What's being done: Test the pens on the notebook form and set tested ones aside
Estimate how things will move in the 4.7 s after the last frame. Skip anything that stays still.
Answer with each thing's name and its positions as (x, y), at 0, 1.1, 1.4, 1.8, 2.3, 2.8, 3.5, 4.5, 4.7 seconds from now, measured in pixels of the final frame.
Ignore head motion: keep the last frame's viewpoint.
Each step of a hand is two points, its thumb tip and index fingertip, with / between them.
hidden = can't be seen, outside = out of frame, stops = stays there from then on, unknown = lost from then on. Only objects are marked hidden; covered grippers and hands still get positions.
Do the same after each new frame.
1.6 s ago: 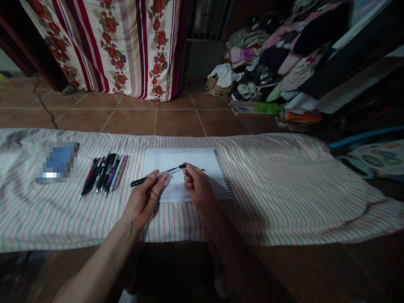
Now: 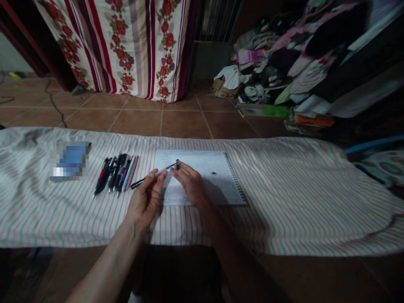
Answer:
clear pen barrel with black top: (150, 176) (151, 173) (161, 175) (172, 173) (173, 175) (167, 176) (167, 176) (175, 179) (175, 179)
black pen grip sleeve: (177, 164) (187, 177) stops
thin ink refill: (165, 169) (165, 166) (175, 168) (186, 167) (186, 169) (181, 169) (179, 170) (188, 175) (187, 175)
left hand: (154, 177)/(155, 170) (155, 174)/(156, 169) (163, 175)/(165, 169) (174, 175)/(174, 168) (175, 177)/(174, 171) (170, 177)/(170, 172) (169, 177)/(168, 172) (178, 180)/(179, 175) (178, 180)/(179, 175)
right hand: (174, 169)/(175, 163) (176, 171)/(174, 169) (175, 173)/(173, 175) (184, 169)/(180, 170) (186, 171)/(184, 177) (190, 174)/(189, 173) (194, 175)/(193, 173) (201, 171)/(197, 172) (201, 171)/(197, 172)

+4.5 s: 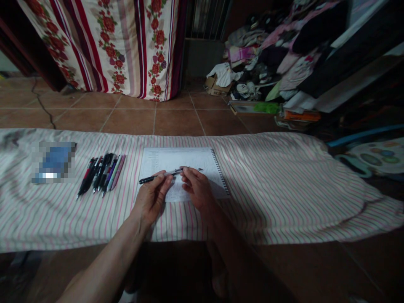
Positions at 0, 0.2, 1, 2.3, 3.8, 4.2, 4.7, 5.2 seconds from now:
clear pen barrel with black top: (159, 176) (159, 176) (154, 176) (144, 176) (147, 176) (146, 176) (158, 176) (180, 183)
thin ink refill: (172, 172) (172, 172) (179, 169) (165, 172) (164, 169) (163, 173) stops
left hand: (162, 177)/(163, 172) (162, 177)/(163, 172) (157, 177)/(158, 173) (148, 177)/(149, 174) (150, 176)/(151, 174) (150, 177)/(152, 175) (162, 175)/(164, 172) (180, 184)/(182, 173)
right hand: (184, 167)/(181, 169) (184, 167)/(182, 168) (191, 163)/(189, 163) (171, 166)/(170, 168) (176, 167)/(175, 166) (180, 167)/(179, 167) (173, 171)/(170, 172) (189, 165)/(183, 169)

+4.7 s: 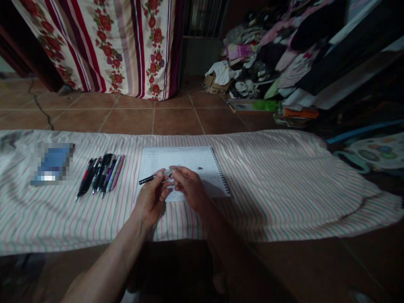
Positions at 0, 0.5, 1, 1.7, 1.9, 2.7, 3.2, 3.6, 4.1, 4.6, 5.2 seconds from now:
clear pen barrel with black top: (158, 176) (180, 183) (166, 184) (157, 184) (153, 187) (154, 194) (151, 188) (155, 187) (154, 185) (150, 179) (152, 175)
left hand: (161, 175)/(164, 171) (180, 183)/(182, 173) (177, 186)/(174, 181) (161, 187)/(159, 185) (158, 189)/(158, 185) (155, 197)/(159, 192) (149, 193)/(152, 187) (152, 191)/(156, 185) (157, 188)/(157, 183) (148, 183)/(152, 177) (152, 179)/(158, 173)
right hand: (173, 171)/(170, 171) (188, 164)/(183, 169) (177, 173)/(175, 179) (183, 171)/(180, 169) (178, 173)/(175, 172) (176, 178)/(173, 178) (178, 175)/(172, 170) (192, 167)/(188, 163) (183, 170)/(178, 166) (175, 172)/(172, 170) (164, 177)/(160, 172)

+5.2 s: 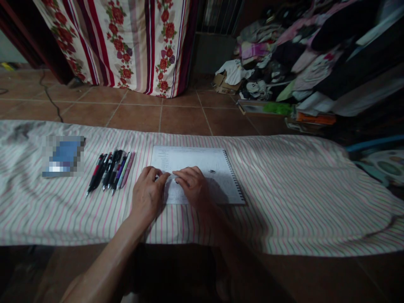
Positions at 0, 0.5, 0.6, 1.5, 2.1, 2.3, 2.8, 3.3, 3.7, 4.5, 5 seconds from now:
clear pen barrel with black top: (164, 176) (166, 165) (164, 166) (146, 171) (150, 173) (152, 173) (153, 172) (156, 172) (156, 171) (158, 169) (160, 170)
thin ink refill: hidden hidden hidden (173, 173) (173, 174) (175, 170) (183, 159) (194, 155) (190, 155) (189, 164) (189, 165)
left hand: (164, 181)/(170, 174) (161, 170)/(157, 167) (164, 170)/(160, 168) (145, 171)/(146, 171) (151, 173)/(151, 173) (152, 174)/(152, 174) (152, 172)/(154, 172) (155, 173)/(157, 173) stops
right hand: (176, 179)/(172, 173) (179, 172)/(175, 170) (178, 173)/(174, 170) (188, 171)/(182, 167) (184, 170)/(180, 170) (185, 169)/(182, 170) (190, 166)/(189, 161) (201, 164)/(201, 162) (203, 161)/(201, 157) (205, 161)/(201, 160) (204, 162)/(200, 161)

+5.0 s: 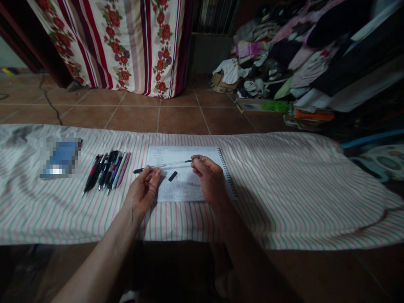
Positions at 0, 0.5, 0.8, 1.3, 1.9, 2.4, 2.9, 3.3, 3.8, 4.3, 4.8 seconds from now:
clear pen barrel with black top: (154, 168) (154, 168) (155, 169) (159, 170) (164, 168) (169, 176) (148, 171) (147, 174) (156, 177) (171, 181) (175, 183)
black pen grip sleeve: (173, 176) (173, 176) (173, 176) (173, 176) (173, 176) (173, 176) (173, 176) (171, 176) (182, 162) (195, 161) (194, 161)
thin ink refill: (181, 162) (179, 163) (178, 164) (170, 167) (177, 165) (180, 165) (150, 163) (152, 166) (160, 169) (178, 173) (181, 175)
left hand: (149, 169)/(150, 169) (150, 170)/(151, 169) (151, 170)/(152, 168) (158, 172)/(158, 169) (165, 170)/(169, 170) (169, 187)/(166, 172) (151, 172)/(150, 168) (152, 174)/(151, 172) (160, 177)/(159, 175) (179, 180)/(176, 177) (182, 182)/(180, 181)
right hand: (195, 159)/(192, 159) (192, 160)/(189, 159) (191, 161)/(188, 159) (178, 166)/(175, 159) (176, 166)/(172, 164) (178, 167)/(176, 170) (180, 172)/(174, 168) (175, 178)/(168, 176) (182, 165)/(179, 158) (198, 158)/(197, 157) (198, 158)/(196, 154)

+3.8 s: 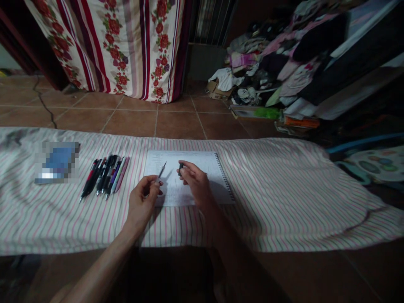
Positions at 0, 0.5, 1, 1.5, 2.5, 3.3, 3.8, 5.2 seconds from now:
clear pen barrel with black top: (156, 182) (171, 186) (175, 187) stops
black pen grip sleeve: (181, 167) (195, 165) (194, 166) (196, 165) (201, 167) (195, 169) (191, 170) (188, 172)
thin ink refill: (160, 173) (178, 177) (181, 179) stops
left hand: (161, 182)/(159, 180) (179, 184)/(176, 182) (182, 187)/(179, 185) stops
right hand: (181, 169)/(178, 163) (197, 163)/(196, 162) (197, 163)/(195, 159) (197, 163)/(196, 159) (204, 164)/(201, 160) (198, 166)/(195, 161) (194, 168)/(191, 163) (191, 169)/(188, 164)

